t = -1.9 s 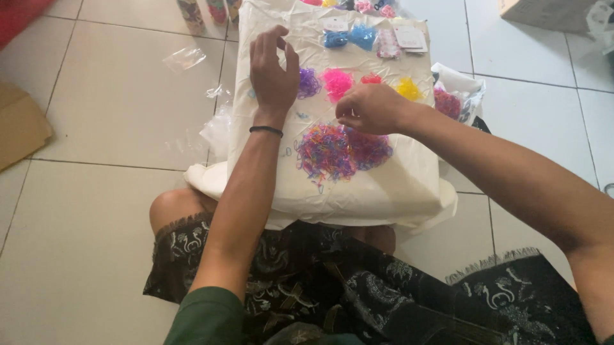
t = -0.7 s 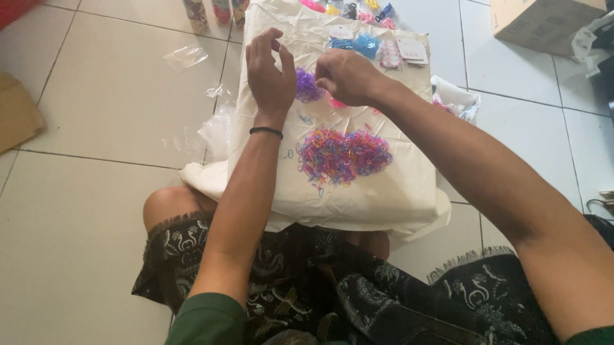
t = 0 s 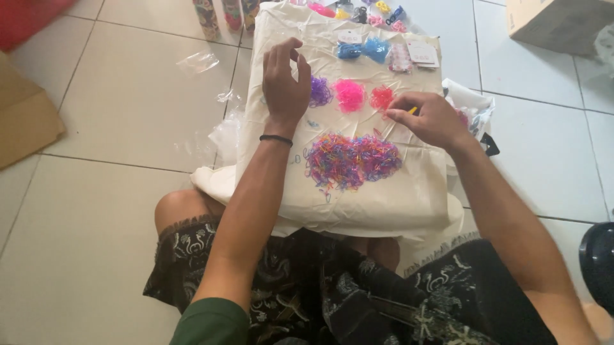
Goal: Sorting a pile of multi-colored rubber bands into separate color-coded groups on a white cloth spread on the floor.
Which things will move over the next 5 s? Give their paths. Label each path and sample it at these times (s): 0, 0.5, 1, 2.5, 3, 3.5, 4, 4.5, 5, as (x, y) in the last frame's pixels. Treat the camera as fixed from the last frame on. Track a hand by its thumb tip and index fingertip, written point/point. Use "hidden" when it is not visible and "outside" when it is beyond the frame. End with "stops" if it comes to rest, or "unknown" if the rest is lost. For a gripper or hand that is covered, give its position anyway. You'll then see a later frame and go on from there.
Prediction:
left hand: (299, 62)/(301, 44) (376, 94)/(380, 92) (373, 125)/(379, 118) (363, 110)/(362, 107) (313, 84)/(315, 81) (346, 162)/(341, 131) (367, 174)/(361, 123) (350, 140)/(355, 127) (358, 158)/(364, 137)
right hand: (389, 115)/(389, 115) (406, 105)/(403, 120) (409, 104)/(406, 125) stops

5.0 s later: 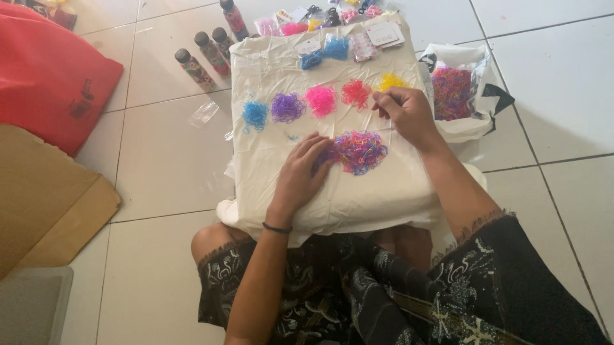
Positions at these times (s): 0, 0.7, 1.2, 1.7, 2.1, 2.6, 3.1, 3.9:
left hand: (334, 162)/(333, 140) (338, 165)/(338, 143) (330, 165)/(334, 144) (335, 164)/(336, 151) (340, 166)/(336, 162) (331, 150)/(330, 148) (346, 138)/(343, 136) (315, 119)/(315, 117)
right hand: (376, 94)/(375, 111) (376, 94)/(375, 110) (375, 94)/(374, 110) (376, 94)/(375, 110) (376, 95)/(375, 110) (361, 118)/(365, 119) (351, 140)/(350, 135) (356, 132)/(355, 130)

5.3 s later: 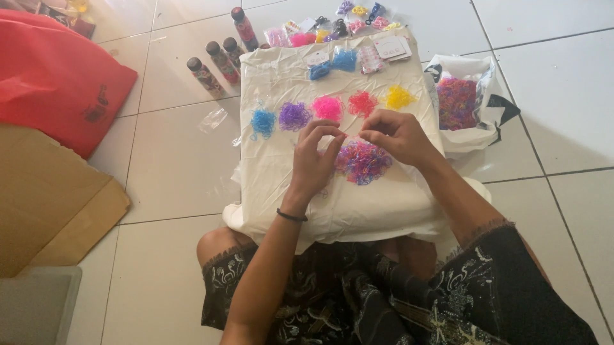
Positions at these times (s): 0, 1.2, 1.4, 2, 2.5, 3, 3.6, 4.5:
red rubber band: (350, 135) (312, 142) (312, 142) (314, 143) (314, 144) (346, 105) (362, 96) hidden
left hand: (343, 136)/(341, 135) (314, 149)/(312, 146) (311, 149)/(313, 147) (311, 149)/(313, 146) (310, 148)/(313, 147) (302, 146)/(306, 144) stops
right hand: (363, 135)/(362, 131) (316, 150)/(311, 141) (316, 145)/(314, 142) (318, 142)/(316, 142) (317, 140)/(317, 146) (350, 102)/(348, 107) (363, 96)/(363, 92) (377, 85)/(374, 94)

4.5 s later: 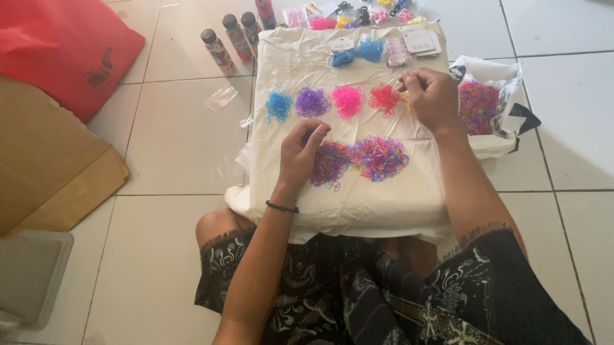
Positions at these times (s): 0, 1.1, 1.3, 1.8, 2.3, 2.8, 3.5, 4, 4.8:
small tangle of purple and red rubber bands: hidden hidden hidden hidden hidden hidden hidden (367, 138) (357, 126)
left hand: (322, 129)/(327, 130) (325, 129)/(329, 129) (324, 129)/(328, 130) (324, 130)/(328, 130) (325, 130)/(329, 130) (359, 150)/(355, 143) (386, 158)/(382, 148) (372, 144)/(370, 138) (361, 131)/(360, 134)
right hand: (405, 75)/(401, 85) (346, 144)/(341, 137) (342, 146)/(341, 144) (366, 114)/(366, 112) (375, 103)/(377, 103) (373, 107)/(377, 108) (373, 104)/(376, 108) (373, 107)/(375, 111) (365, 132)/(364, 122)

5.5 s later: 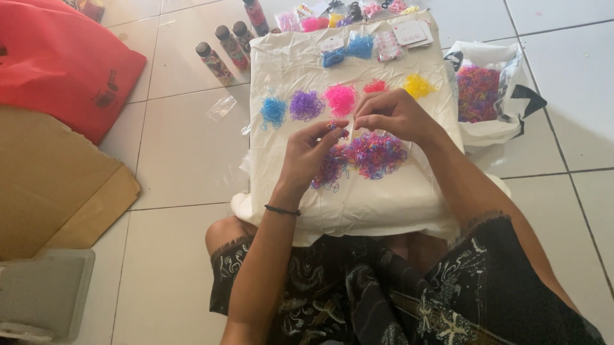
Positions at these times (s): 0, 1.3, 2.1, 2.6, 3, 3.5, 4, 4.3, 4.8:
small tangle of purple and red rubber bands: (340, 128) (338, 121) (334, 117) (334, 116) (336, 117) (338, 118) (333, 122) (324, 122) (331, 128)
left hand: (341, 131)/(345, 122) (338, 123)/(335, 115) (336, 120)/(331, 112) (336, 120)/(330, 112) (340, 122)/(333, 112) (346, 124)/(339, 115) (339, 127)/(333, 120) (327, 129)/(326, 120) (330, 135)/(332, 125)
right hand: (358, 123)/(358, 128) (354, 126)/(352, 121) (350, 125)/(349, 120) (348, 126)/(346, 119) (352, 123)/(350, 119) (352, 123)/(351, 120) (373, 97)/(374, 94) (385, 88)/(386, 87) (381, 90)/(387, 90)

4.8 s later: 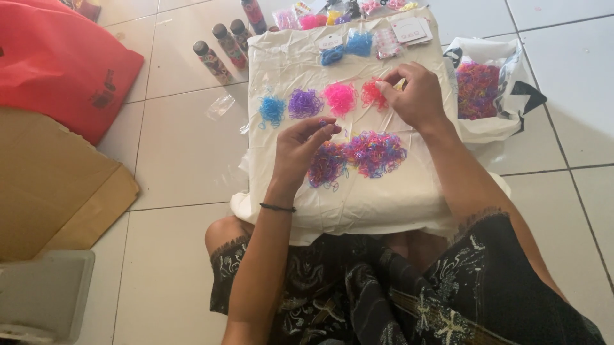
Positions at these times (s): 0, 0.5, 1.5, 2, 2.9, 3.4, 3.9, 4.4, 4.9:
small tangle of purple and red rubber bands: (331, 125) (337, 127) (342, 131) (341, 132) (346, 132) (341, 135) (335, 134) (329, 131) (338, 134)
left hand: (330, 132)/(332, 121) (340, 133)/(339, 122) (345, 138)/(342, 126) (348, 137)/(336, 111) (347, 144)/(342, 131) (333, 141)/(337, 131) (327, 133)/(328, 121) (324, 133)/(325, 121) (331, 138)/(334, 128)
right hand: (381, 86)/(387, 87) (352, 127)/(350, 116) (349, 131)/(344, 124) (347, 132)/(342, 126) (355, 129)/(353, 129) (353, 137)/(353, 132) (349, 137)/(344, 136) (383, 92)/(382, 88) (391, 86)/(381, 81)

